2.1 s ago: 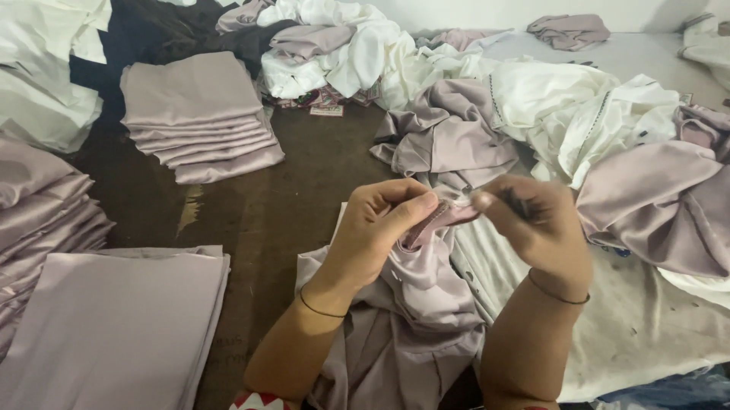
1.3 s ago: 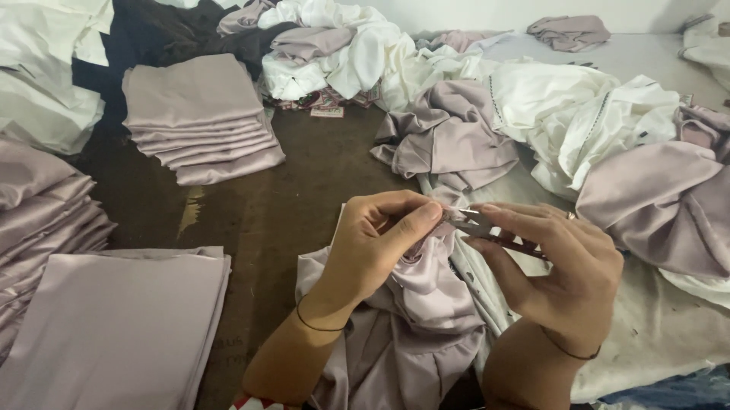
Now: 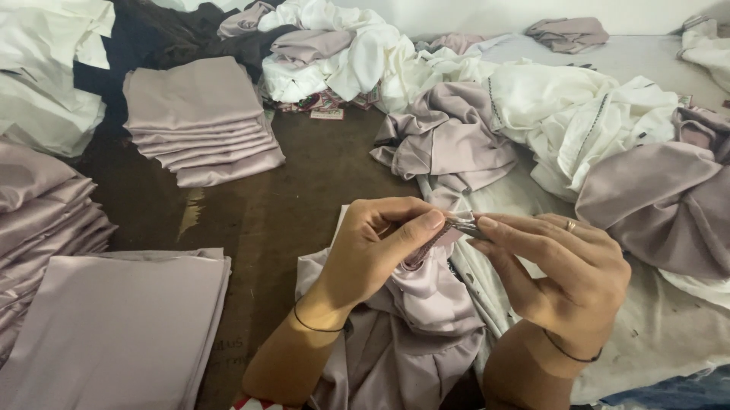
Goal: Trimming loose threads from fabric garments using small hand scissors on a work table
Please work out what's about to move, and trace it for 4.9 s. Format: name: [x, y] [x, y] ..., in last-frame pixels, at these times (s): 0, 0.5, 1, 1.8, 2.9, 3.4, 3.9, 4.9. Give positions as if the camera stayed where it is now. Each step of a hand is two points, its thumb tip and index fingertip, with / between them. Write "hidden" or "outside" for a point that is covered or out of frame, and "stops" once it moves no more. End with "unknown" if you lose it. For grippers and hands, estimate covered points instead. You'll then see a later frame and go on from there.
mauve satin garment: [408, 319] [409, 316] [409, 317] [411, 318] [397, 297] [401, 306] [403, 305] [404, 318]
small metal thread snips: [477, 229] [501, 230] [492, 230] [480, 222] [493, 177] [537, 204] [531, 195] [518, 181]
left hand: [440, 218]/[456, 232] [435, 207]/[450, 208] [440, 211]/[455, 208] [440, 217]/[461, 209] [336, 158]/[354, 161] [401, 195]/[347, 181] [388, 193]/[374, 139] [425, 205]/[428, 196]
right hand: [479, 231]/[484, 230] [478, 231]/[496, 213] [469, 236]/[489, 215] [476, 225]/[484, 220] [461, 170]/[466, 175] [491, 205]/[498, 203] [487, 194]/[492, 194] [490, 169]/[489, 178]

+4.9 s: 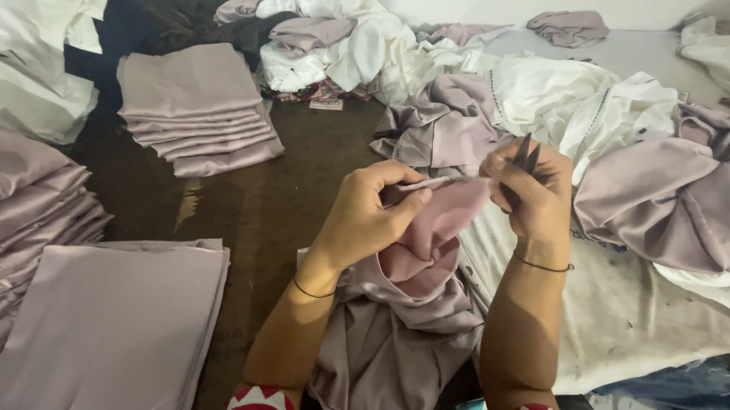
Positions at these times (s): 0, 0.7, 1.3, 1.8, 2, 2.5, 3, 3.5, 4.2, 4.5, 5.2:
mauve satin garment: [405, 305] [396, 312] [398, 315] [398, 314] [395, 316] [396, 319] [393, 317] [385, 302] [397, 306] [399, 307] [407, 315]
small metal thread snips: [520, 171] [503, 175] [489, 235] [477, 238] [472, 237] [469, 236] [450, 229] [474, 194] [507, 177] [528, 187] [516, 213]
left hand: [428, 193]/[431, 184] [443, 206]/[451, 208] [435, 200]/[440, 219] [437, 206]/[440, 224] [435, 208]/[441, 226] [436, 208]/[443, 224] [414, 189]/[427, 201] [308, 113]/[265, 94] [422, 187]/[432, 179] [433, 194]/[438, 193] [418, 196]/[433, 210]
right hand: [492, 158]/[491, 168] [469, 161]/[466, 160] [464, 237]/[456, 235] [450, 240]/[454, 244] [449, 238]/[448, 240] [444, 239]/[449, 240] [421, 263]/[418, 223] [430, 199]/[440, 198] [464, 174]/[472, 183] [484, 182]/[493, 193] [459, 218]/[464, 209]

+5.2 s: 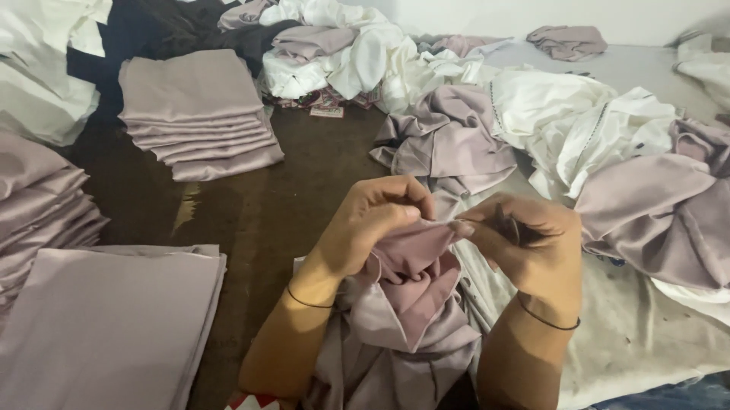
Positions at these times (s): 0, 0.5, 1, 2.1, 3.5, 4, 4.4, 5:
small metal thread snips: [512, 228] [507, 230] [518, 245] [523, 237] [485, 227] [456, 227] [464, 217] [474, 207]
left hand: [415, 209]/[430, 223] [413, 218]/[412, 229] [452, 256]/[453, 252] [423, 219]/[417, 227] [424, 214]/[408, 221] [412, 199]/[393, 211] [425, 201]/[385, 199] [440, 204]/[385, 222]
right hand: [455, 232]/[460, 222] [450, 235]/[457, 234] [460, 250]/[470, 265] [456, 233]/[466, 246] [440, 204]/[447, 212] [421, 204]/[417, 209] [426, 202]/[430, 213] [427, 197]/[431, 208]

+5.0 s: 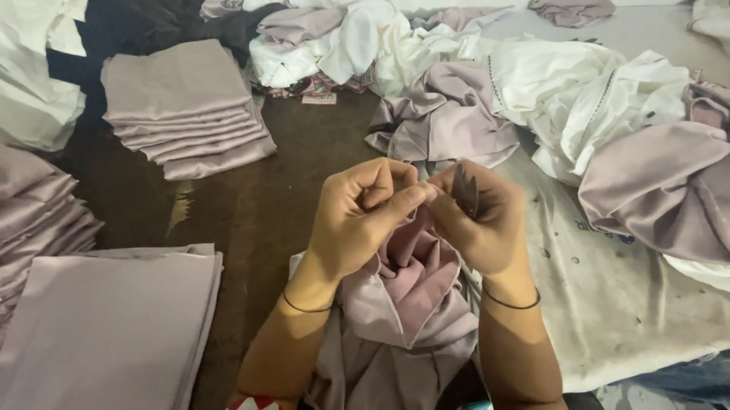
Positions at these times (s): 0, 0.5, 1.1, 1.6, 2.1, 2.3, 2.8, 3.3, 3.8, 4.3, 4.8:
mauve satin garment: [397, 319] [393, 324] [387, 334] [380, 336] [393, 325] [399, 320] [394, 316] [392, 311] stops
small metal thread snips: [465, 194] [470, 190] [503, 194] [509, 197] [536, 190] [532, 183] [539, 170] [577, 153] [537, 166] [513, 183] [505, 194]
left hand: [427, 192]/[370, 215] [419, 196]/[353, 207] [414, 214]/[413, 193] [387, 191]/[392, 195] [404, 206]/[411, 201] [400, 197]/[409, 200] [405, 184]/[410, 178] [388, 196]/[406, 187] [380, 174]/[399, 181] [402, 185]/[405, 179] [371, 182]/[379, 177]
right hand: [415, 185]/[420, 197] [422, 196]/[427, 208] [450, 200]/[454, 208] [463, 197]/[468, 202] [489, 192]/[505, 205] [487, 182]/[494, 190] [498, 168]/[502, 175] [531, 143]/[530, 149] [500, 157]/[498, 173] [465, 192]/[476, 176] [465, 184]/[472, 181]

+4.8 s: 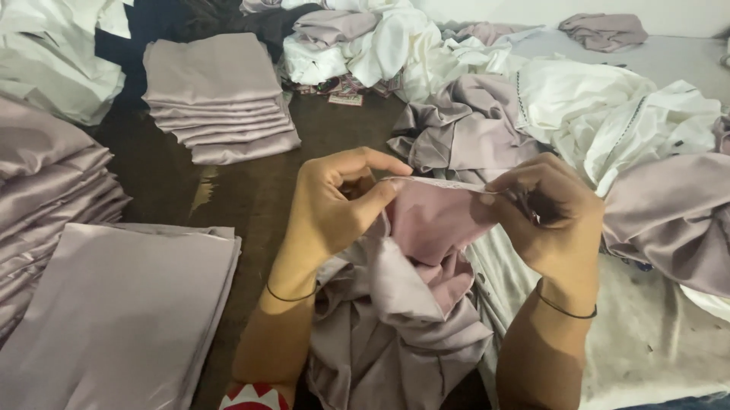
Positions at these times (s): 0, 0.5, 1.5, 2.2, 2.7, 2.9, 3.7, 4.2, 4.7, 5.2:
mauve satin garment: [405, 307] [411, 299] [412, 294] [411, 292] [417, 293] [417, 294] [416, 295] [419, 305] stops
small metal thread snips: [529, 208] [516, 221] [529, 200] [481, 192] [488, 200] [490, 203] [521, 210] [521, 202] [557, 178] [533, 190]
left hand: [399, 183]/[407, 179] [411, 164]/[405, 156] [400, 148]/[405, 141] [388, 145]/[390, 121] [401, 155]/[399, 129] [401, 158]/[402, 132] [407, 160]/[410, 139] [463, 202]/[466, 169] [450, 190]/[457, 188] [444, 188]/[449, 184]
right hand: [489, 194]/[498, 192] [467, 219]/[475, 200] [488, 195]/[491, 207] [466, 189]/[471, 169] [467, 193]/[477, 176] [470, 193]/[478, 178] [484, 196]/[501, 170] [473, 194]/[477, 201] [539, 166]/[511, 192] [473, 188]/[482, 185]

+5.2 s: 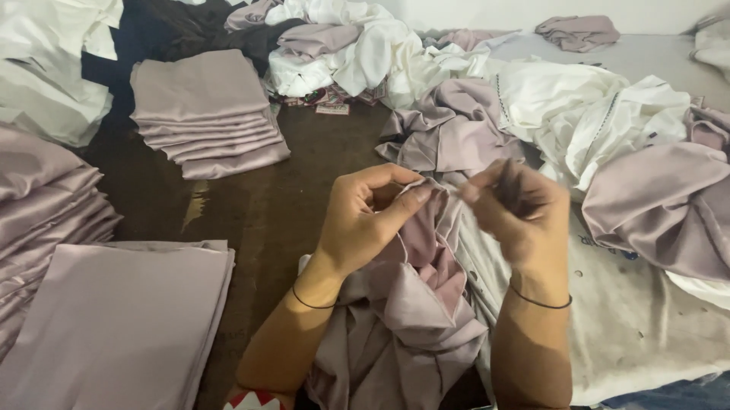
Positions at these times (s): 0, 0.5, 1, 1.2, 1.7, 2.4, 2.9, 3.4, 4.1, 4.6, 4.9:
small metal thread snips: [511, 188] [479, 187] [486, 181] [478, 180] [484, 213] [478, 214] [474, 217] [479, 220] [496, 223] [509, 207] [499, 198]
left hand: [426, 191]/[431, 187] [426, 189]/[427, 183] [404, 181]/[411, 171] [399, 180]/[411, 167] [415, 188]/[422, 169] [411, 189]/[416, 155] [411, 190]/[421, 157] [416, 198]/[423, 164] [425, 208]/[433, 188] [413, 189]/[423, 184] [407, 187]/[421, 191]
right hand: [454, 190]/[463, 186] [442, 197]/[443, 197] [452, 183]/[450, 182] [456, 186]/[443, 179] [457, 220]/[464, 204] [446, 227]/[460, 202] [440, 227]/[460, 207] [449, 224]/[463, 213] [451, 212]/[467, 211] [469, 198]/[476, 196] [464, 202]/[471, 201]

